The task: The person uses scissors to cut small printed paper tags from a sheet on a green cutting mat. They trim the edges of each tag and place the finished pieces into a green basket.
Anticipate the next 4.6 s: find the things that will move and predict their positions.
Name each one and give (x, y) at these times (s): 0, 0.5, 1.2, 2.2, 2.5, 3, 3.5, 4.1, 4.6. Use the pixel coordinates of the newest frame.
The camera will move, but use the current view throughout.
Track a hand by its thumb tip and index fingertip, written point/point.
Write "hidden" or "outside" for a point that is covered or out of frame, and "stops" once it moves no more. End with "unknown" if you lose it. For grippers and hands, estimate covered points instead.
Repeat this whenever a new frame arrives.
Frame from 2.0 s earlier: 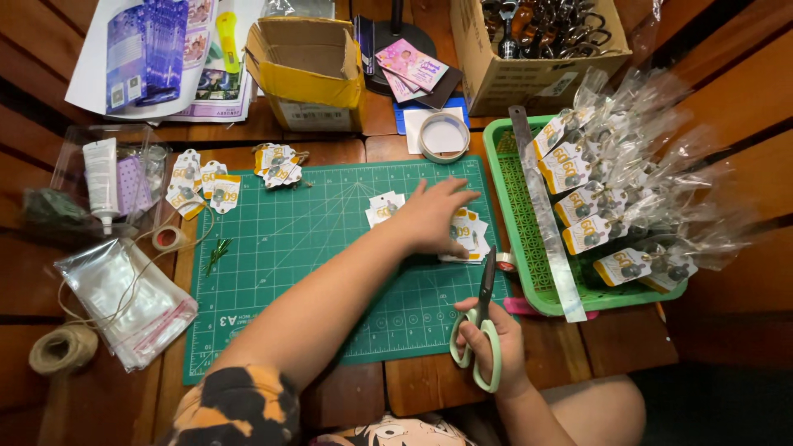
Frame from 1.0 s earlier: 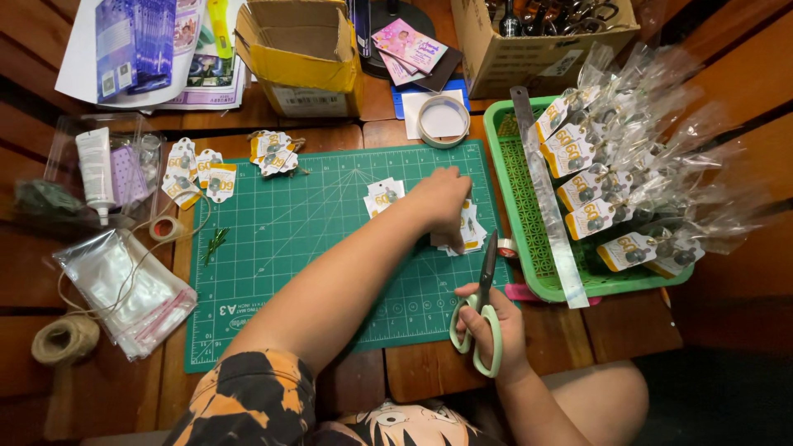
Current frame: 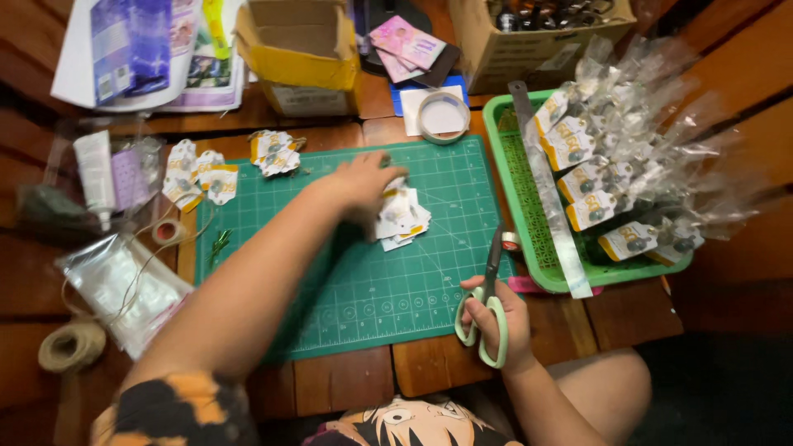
scissors with mint green handles: (487, 297) (340, 341) (260, 386) (489, 310) (488, 313) (483, 312) (482, 311) (480, 312) (421, 299)
stack of printed paper tags: (400, 214) (233, 308) (184, 307) (467, 210) (467, 214) (461, 213) stops
white and yellow paper tag: hidden hidden hidden hidden hidden hidden (444, 215) (396, 216) (322, 215)
left hand: (369, 243)/(408, 172) (217, 343)/(225, 274) (186, 341)/(169, 293) (469, 233)/(443, 201) (466, 234)/(441, 198) (461, 240)/(442, 198) (439, 218)/(434, 198) (387, 224)/(376, 206) (332, 227)/(327, 220)
right hand: (469, 300)/(465, 287) (322, 362)/(319, 343) (259, 409)/(247, 399) (471, 312)/(465, 298) (469, 316)/(463, 301) (465, 311)/(461, 299) (464, 310)/(461, 298) (461, 311)/(458, 298) (397, 310)/(399, 290)

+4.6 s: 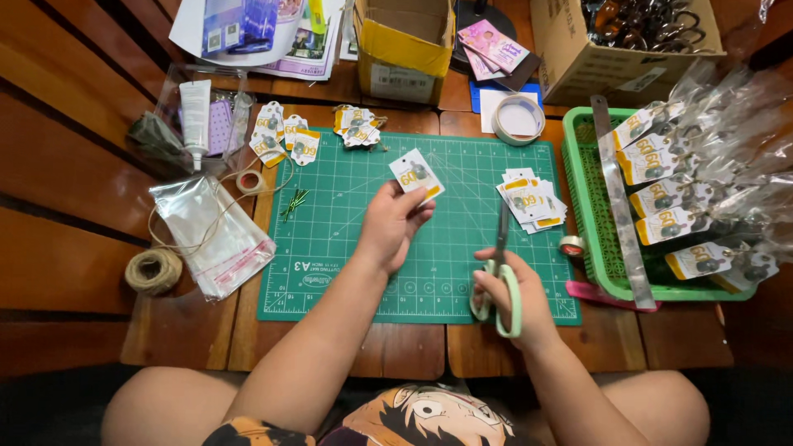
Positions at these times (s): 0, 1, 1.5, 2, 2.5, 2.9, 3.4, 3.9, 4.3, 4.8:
scissors with mint green handles: (498, 268) (480, 252) stops
white and yellow paper tag: (416, 176) (453, 193) stops
left hand: (425, 187)/(418, 182) (474, 195)/(452, 192) (474, 195)/(452, 192) (475, 199)/(453, 191) (474, 201)/(455, 189) (474, 202)/(455, 186) (469, 203)/(451, 184) (467, 204)/(450, 187) (471, 205)/(454, 185) (470, 206)/(457, 179)
right hand: (474, 275)/(475, 258) (464, 251)/(461, 244) (463, 254)/(461, 250) (466, 249)/(462, 242) (469, 252)/(464, 247) (468, 254)/(465, 249) stops

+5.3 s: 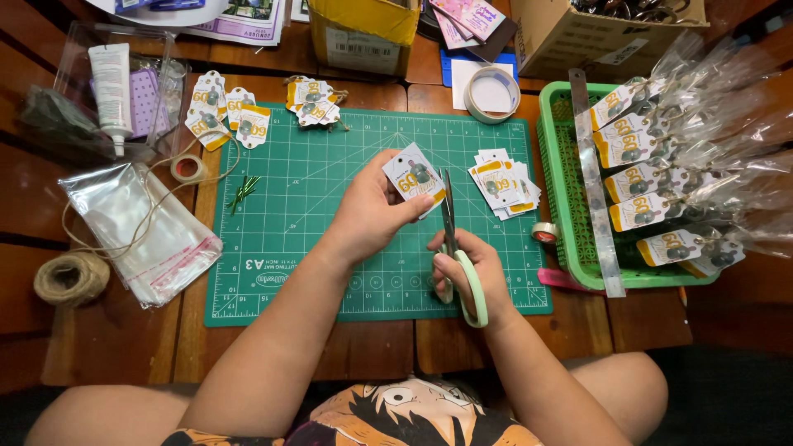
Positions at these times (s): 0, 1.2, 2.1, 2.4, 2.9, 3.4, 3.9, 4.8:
white and yellow paper tag: (414, 178) (408, 178) (411, 177) (410, 178) (417, 178) (426, 184) (428, 184) (436, 190)
left hand: (432, 201)/(421, 165) (419, 204)/(414, 173) (420, 204)/(417, 173) (420, 204)/(417, 173) (420, 165)/(420, 162) (429, 172)/(427, 179) (428, 171)/(424, 180) (441, 175)/(436, 190)

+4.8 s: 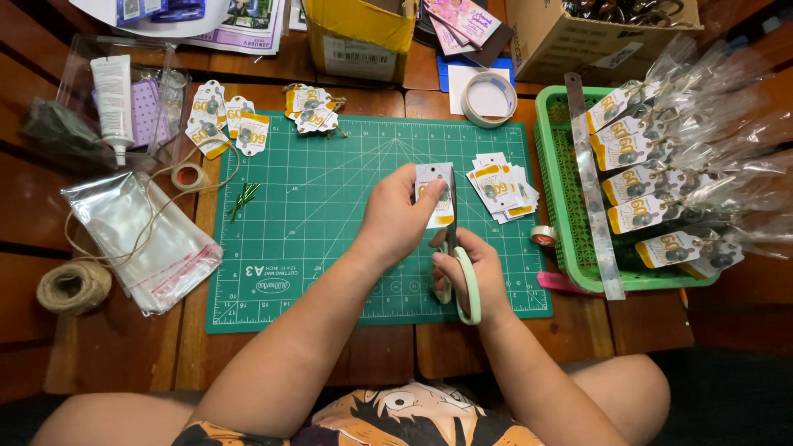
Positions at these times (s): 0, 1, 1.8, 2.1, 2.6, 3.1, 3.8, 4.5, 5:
left hand: (438, 180)/(433, 194) (443, 188)/(441, 190) (444, 193)/(443, 198) (442, 194)/(437, 202) (440, 197)/(427, 207) (441, 172)/(442, 184) (450, 175)/(448, 188) (450, 179)/(450, 188) (454, 181)/(449, 195)
right hand: (434, 256)/(432, 248) (435, 250)/(433, 244) (441, 255)/(439, 250) (443, 258)/(437, 247) (447, 260)/(440, 249) (435, 242)/(431, 230) (444, 244)/(435, 225) (448, 247)/(439, 227) (452, 252)/(438, 233)

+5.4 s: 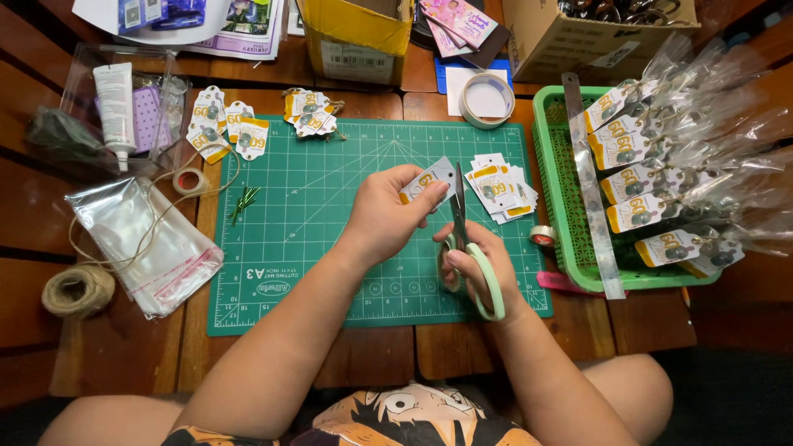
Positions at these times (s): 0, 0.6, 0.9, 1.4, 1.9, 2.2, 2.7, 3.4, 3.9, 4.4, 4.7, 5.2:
white and yellow paper tag: (429, 185) (425, 185) (427, 188) (428, 188) (433, 188) (433, 188) (437, 192) (443, 199) (442, 196) stops
left hand: (442, 185)/(438, 197) (437, 188)/(433, 196) (435, 194)/(433, 201) (436, 193)/(436, 198) (447, 189)/(446, 197) (448, 188)/(446, 199) (448, 189)/(448, 201) (448, 193)/(449, 213) (456, 192)/(454, 211) (454, 195)/(450, 210) (454, 196)/(449, 212) (449, 194)/(441, 210)

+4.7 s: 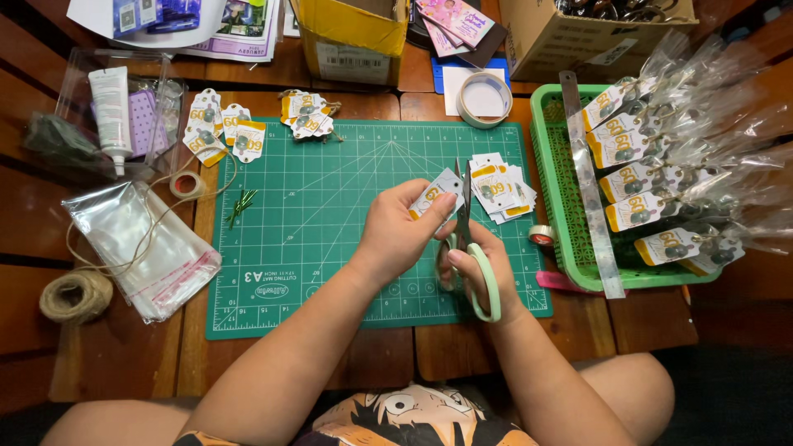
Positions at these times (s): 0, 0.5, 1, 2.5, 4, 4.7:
white and yellow paper tag: (437, 197) (434, 194) (436, 196) (431, 175) stops
left hand: (451, 197)/(446, 213) (446, 195)/(438, 211) (452, 200)/(442, 214) (447, 163)/(435, 182) (447, 170)/(437, 184) (444, 172)/(429, 188)
right hand: (452, 253)/(440, 235) (451, 252)/(440, 237) (456, 254)/(440, 233) (437, 237)/(438, 223) (451, 248)/(442, 232) (452, 251)/(442, 236)

